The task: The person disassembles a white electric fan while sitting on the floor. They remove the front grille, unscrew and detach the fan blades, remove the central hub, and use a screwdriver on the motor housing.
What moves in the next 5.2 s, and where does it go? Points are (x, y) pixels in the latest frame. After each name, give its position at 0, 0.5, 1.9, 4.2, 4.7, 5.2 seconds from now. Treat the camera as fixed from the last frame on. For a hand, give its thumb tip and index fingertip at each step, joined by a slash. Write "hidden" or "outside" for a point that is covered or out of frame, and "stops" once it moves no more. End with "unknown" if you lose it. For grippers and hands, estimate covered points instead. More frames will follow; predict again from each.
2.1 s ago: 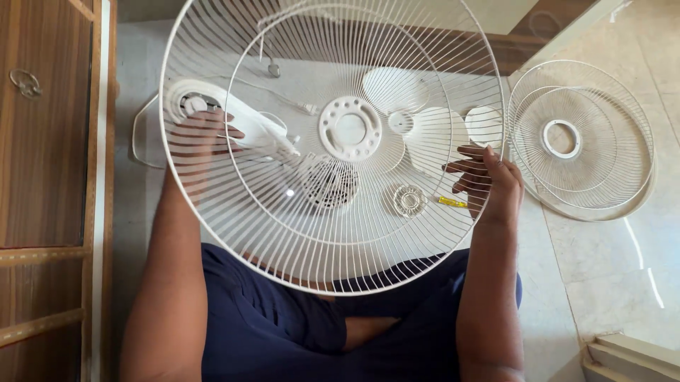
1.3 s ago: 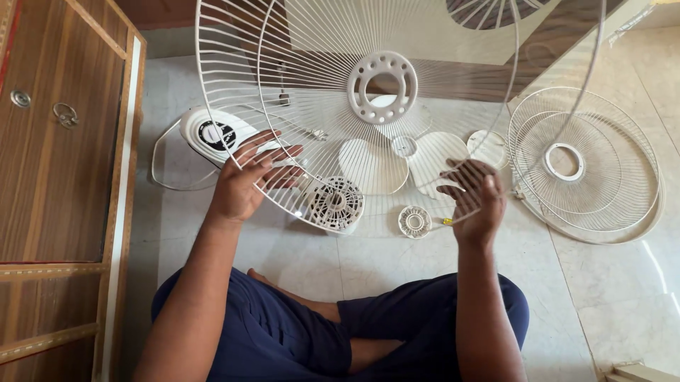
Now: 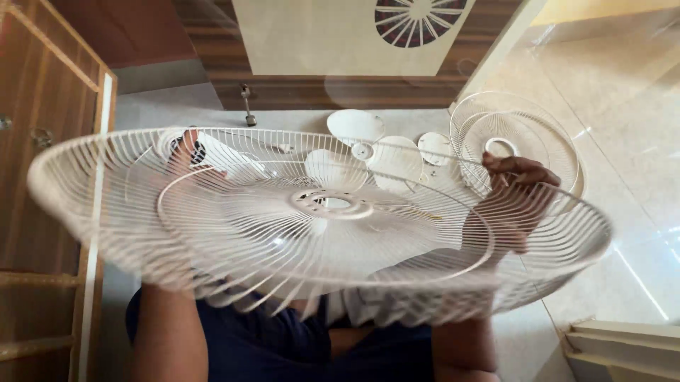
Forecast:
white wire rear fan grille with perforated hub: (329, 212) (369, 126) (333, 242) (495, 237) (491, 233) (485, 239)
left hand: (198, 176)/(196, 128) (240, 180)/(205, 141) (212, 287)/(233, 269) unknown
right hand: (527, 237)/(518, 178) (499, 166)/(470, 164) (453, 271)/(434, 251) (462, 282)/(464, 281) (453, 281)/(456, 274) (457, 286)/(456, 290)

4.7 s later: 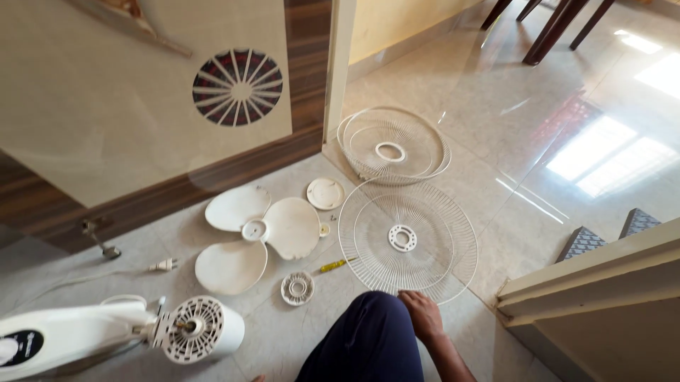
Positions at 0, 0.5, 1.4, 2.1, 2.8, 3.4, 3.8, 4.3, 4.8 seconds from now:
yellow screwdriver: (335, 265) (335, 265) (335, 265) (335, 265) (335, 265) (335, 265) (335, 265) (327, 271) (319, 277)
left hand: (278, 374)/(268, 353) outside/(266, 371) (165, 338)/(149, 320) outside outside outside outside outside outside
right hand: (396, 302)/(396, 293) (402, 303)/(404, 306) (269, 302)/(275, 297) (260, 316)/(270, 312) (259, 332)/(268, 323) (268, 337)/(276, 325) (277, 337)/(285, 323) (314, 281)/(317, 275) (326, 273)/(324, 270)

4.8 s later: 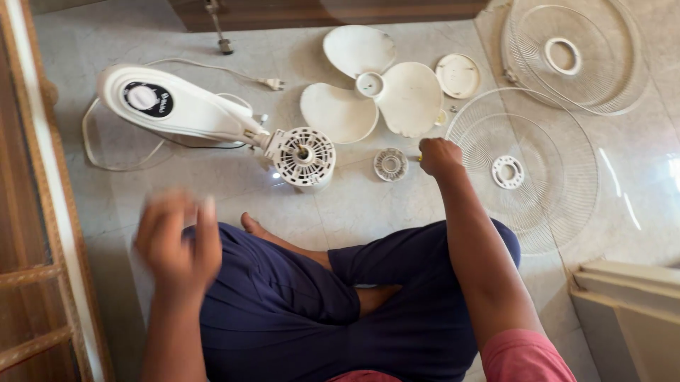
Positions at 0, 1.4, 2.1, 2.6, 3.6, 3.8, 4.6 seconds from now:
yellow screwdriver: (419, 158) (412, 114) (398, 113) (390, 108) (358, 119) (360, 121) (354, 124)
white fan body with motor housing: (215, 120) (224, 120) (243, 144) (246, 132) stops
left hand: (206, 204)/(196, 217) (317, 158)/(319, 147) (342, 165)/(344, 155) (344, 163)/(349, 148) (338, 175)/(338, 132) stops
right hand: (428, 158)/(426, 154) (428, 104)/(428, 106) (417, 97)/(417, 100) (413, 79)/(411, 87) (357, 105)/(366, 101) (357, 109)/(368, 102) (349, 117)/(367, 111)

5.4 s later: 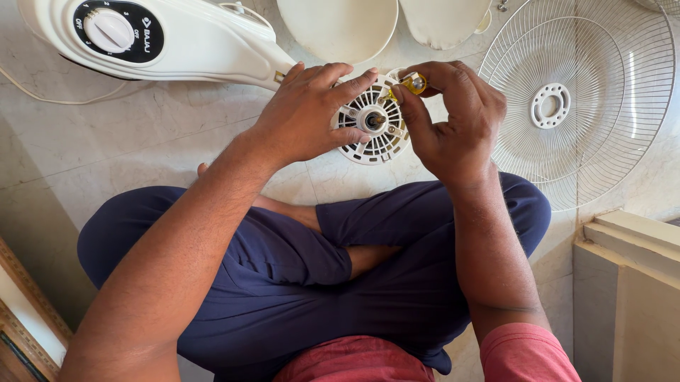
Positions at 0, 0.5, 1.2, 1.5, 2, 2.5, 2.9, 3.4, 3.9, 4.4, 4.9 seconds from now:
yellow screwdriver: (404, 88) (401, 88) (414, 83) (412, 85) (412, 96) (432, 109) (422, 110) (416, 111) (414, 113) (413, 116) (409, 123)
white fan body with motor housing: (215, 49) (213, 47) (219, 51) (221, 52) (234, 46) (233, 50) (235, 47) (235, 47) stops
right hand: (396, 84)/(415, 75) (403, 81)/(411, 64) (422, 73)/(431, 54) (418, 77)/(424, 56) (423, 88)/(424, 62) (442, 99)/(454, 80) (414, 110)/(437, 94) (408, 108)/(434, 97) (406, 109)/(429, 98) (407, 119)/(428, 109) (409, 126)/(405, 107)

